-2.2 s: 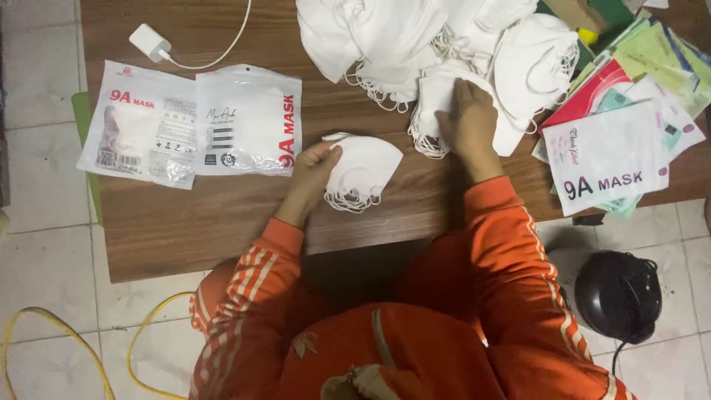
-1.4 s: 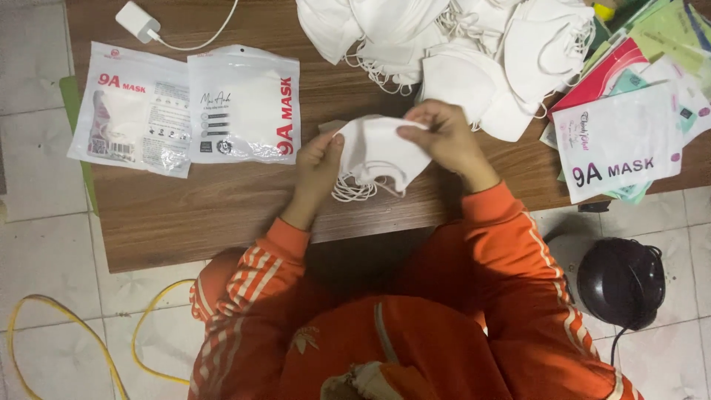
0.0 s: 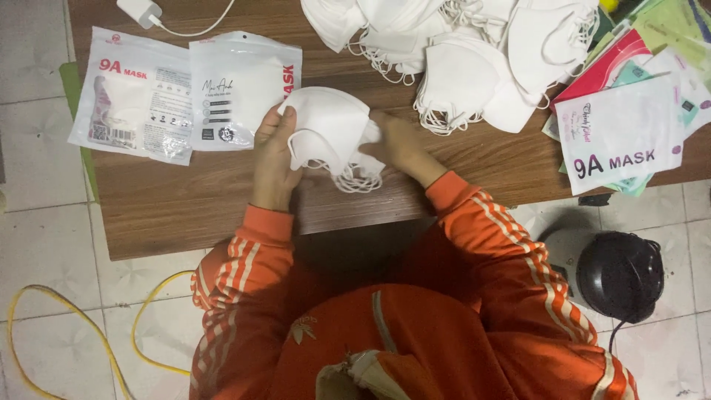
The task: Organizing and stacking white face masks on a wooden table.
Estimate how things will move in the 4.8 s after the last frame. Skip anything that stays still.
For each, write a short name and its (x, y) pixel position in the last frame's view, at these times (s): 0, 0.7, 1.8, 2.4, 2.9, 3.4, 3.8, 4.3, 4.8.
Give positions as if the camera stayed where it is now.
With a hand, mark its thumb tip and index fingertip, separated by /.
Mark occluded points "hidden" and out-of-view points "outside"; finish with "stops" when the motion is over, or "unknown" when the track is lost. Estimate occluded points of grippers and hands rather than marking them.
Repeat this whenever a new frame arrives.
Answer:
stack of white face masks: (331, 131) (355, 141) (362, 150) (365, 148) (363, 148) (345, 148) (366, 151) stops
white face mask: hidden (440, 81) (367, 153) hidden hidden hidden hidden hidden hidden
white face mask: hidden hidden hidden (435, 81) (436, 81) (384, 142) (371, 153) hidden hidden
left hand: (286, 108)/(293, 101) (327, 125)/(331, 117) (340, 128)/(347, 121) (339, 131)/(345, 120) (337, 129)/(343, 118) (331, 123)/(339, 119) (342, 128)/(349, 124) stops
right hand: (361, 148)/(368, 121) (449, 87)/(459, 54) (370, 134)/(370, 124) (440, 95)/(447, 65) (442, 86)/(444, 57) (385, 123)/(389, 110) (367, 137)/(372, 126) (443, 88)/(456, 53) (444, 77)/(446, 67)

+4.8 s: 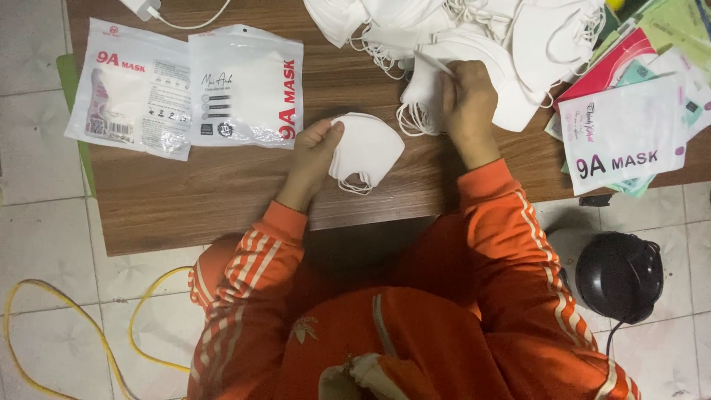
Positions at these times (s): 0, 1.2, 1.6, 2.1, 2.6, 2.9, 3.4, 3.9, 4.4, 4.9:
stack of white face masks: (366, 148) (369, 149) (368, 150) (361, 147) (351, 152) (362, 150) (355, 153) (364, 152) stops
white face mask: hidden (432, 73) (431, 79) (421, 95) (381, 149) (377, 145) (374, 135) (370, 150) hidden hidden
right hand: (445, 76)/(448, 66) (426, 79)/(440, 57) (440, 91)/(452, 52) (439, 84)/(444, 67) (387, 128)/(390, 112) (378, 126)/(386, 113) (382, 108)/(392, 102) (371, 128)/(377, 119) (459, 84)/(477, 47) (456, 85)/(480, 44)

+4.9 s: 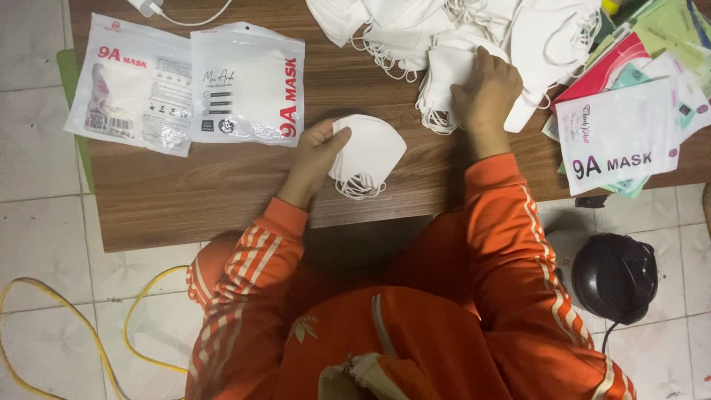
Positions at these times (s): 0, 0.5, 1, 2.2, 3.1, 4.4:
white face mask: (450, 80) (428, 90) (395, 129) hidden hidden hidden
white face mask: hidden hidden (390, 84) (399, 88) (371, 141) hidden
white face mask: hidden hidden hidden hidden (463, 76) (401, 128)
right hand: (456, 88)/(480, 49) (440, 81)/(445, 77) (397, 113)/(406, 106) (415, 83)/(420, 76) (385, 118)/(386, 112) (407, 112)/(414, 103)

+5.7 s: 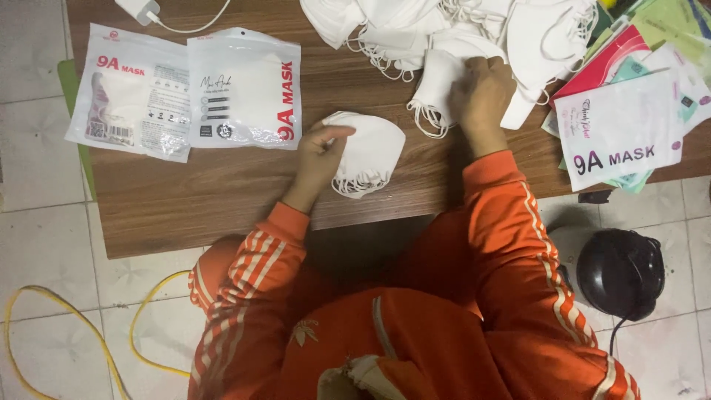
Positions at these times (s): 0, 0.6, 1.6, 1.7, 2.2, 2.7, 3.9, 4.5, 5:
stack of white face masks: (366, 149) (365, 150) (366, 148) (365, 148) (360, 143) (352, 146) (318, 121) (338, 129) (334, 136)
white face mask: (440, 84) (441, 84) (369, 144) hidden hidden hidden hidden hidden hidden
white face mask: hidden hidden hidden (456, 67) (434, 85) (382, 130) hidden hidden hidden
white face mask: hidden hidden hidden hidden hidden hidden hidden (430, 69) (375, 136)
left hand: (345, 139)/(353, 134) (343, 141)/(349, 129) (342, 131)/(343, 126) (340, 127)/(342, 123) (333, 127)/(334, 114) (329, 119)/(340, 114) (268, 98)/(274, 100) (302, 115)/(308, 107) (319, 116)/(328, 115)
right hand: (465, 81)/(466, 63) (467, 74)/(466, 66) (388, 113)/(388, 104) (415, 94)/(417, 83) (455, 78)/(458, 69) (392, 115)/(396, 105) (355, 155)/(361, 128) (443, 78)/(442, 52) (376, 122)/(380, 115)

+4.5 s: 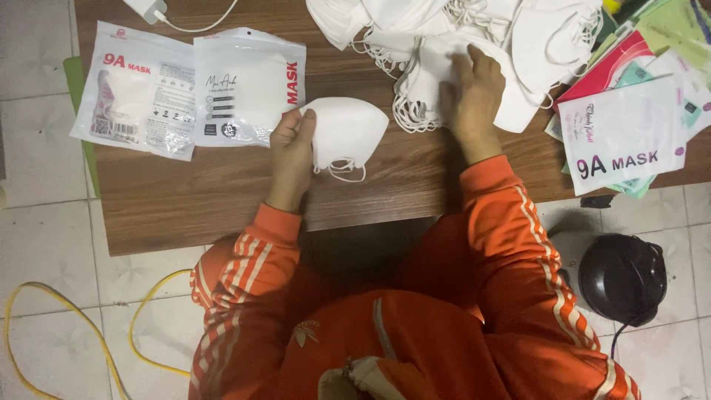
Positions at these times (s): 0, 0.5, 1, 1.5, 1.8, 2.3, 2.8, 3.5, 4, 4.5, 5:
stack of white face masks: (344, 131) (340, 138) (363, 151) (360, 144) (359, 143) (350, 146) (364, 149) (363, 146) (352, 142) (364, 147) (365, 146)
white face mask: (438, 73) (381, 139) (369, 154) hidden hidden hidden hidden hidden hidden hidden hidden
white face mask: hidden hidden hidden (437, 76) (437, 72) (378, 141) (368, 149) hidden hidden hidden hidden
white face mask: hidden hidden hidden hidden hidden hidden hidden (435, 78) (411, 108) (371, 150) hidden
left hand: (309, 116)/(315, 109) (327, 118)/(335, 117) (343, 130)/(349, 127) (337, 129)/(341, 120) (335, 128)/(340, 120) (335, 124)/(340, 122) (343, 127)/(347, 122) (340, 130)/(343, 118) (333, 127)/(336, 115) (343, 126)/(345, 120) (341, 130)/(344, 119)
right hand: (451, 83)/(450, 57) (383, 125)/(387, 118) (367, 138)/(369, 131) (439, 91)/(457, 58) (439, 90)/(445, 86) (380, 142)/(381, 116) (363, 141)/(369, 133) (438, 89)/(462, 48) (427, 89)/(430, 80) (369, 134)/(373, 122) (442, 86)/(469, 41)

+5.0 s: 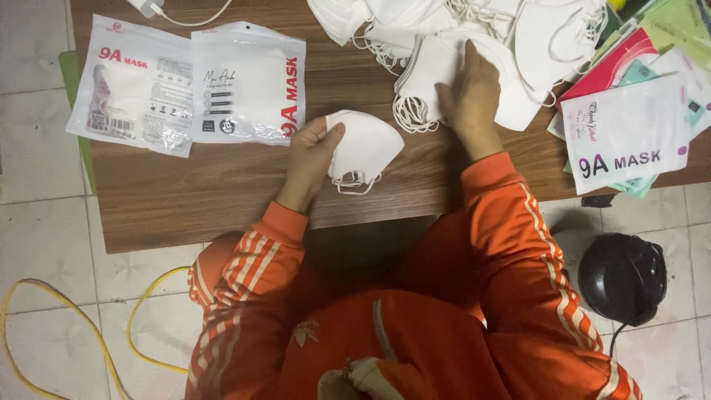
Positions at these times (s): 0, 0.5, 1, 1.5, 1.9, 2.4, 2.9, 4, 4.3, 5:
stack of white face masks: (363, 146) (360, 144) (346, 145) (367, 151) stops
white face mask: (433, 73) (430, 69) (391, 132) (374, 151) (372, 151) hidden hidden hidden hidden hidden
white face mask: hidden hidden hidden hidden hidden (428, 74) (429, 74) (373, 152) hidden hidden
right hand: (441, 85)/(468, 40) (441, 70)/(445, 61) (402, 111)/(402, 95) (375, 131)/(382, 116) (373, 126)/(377, 115) (436, 94)/(449, 53) (439, 87)/(447, 48) (371, 133)/(376, 123) (422, 87)/(436, 66) (434, 97)/(455, 56)

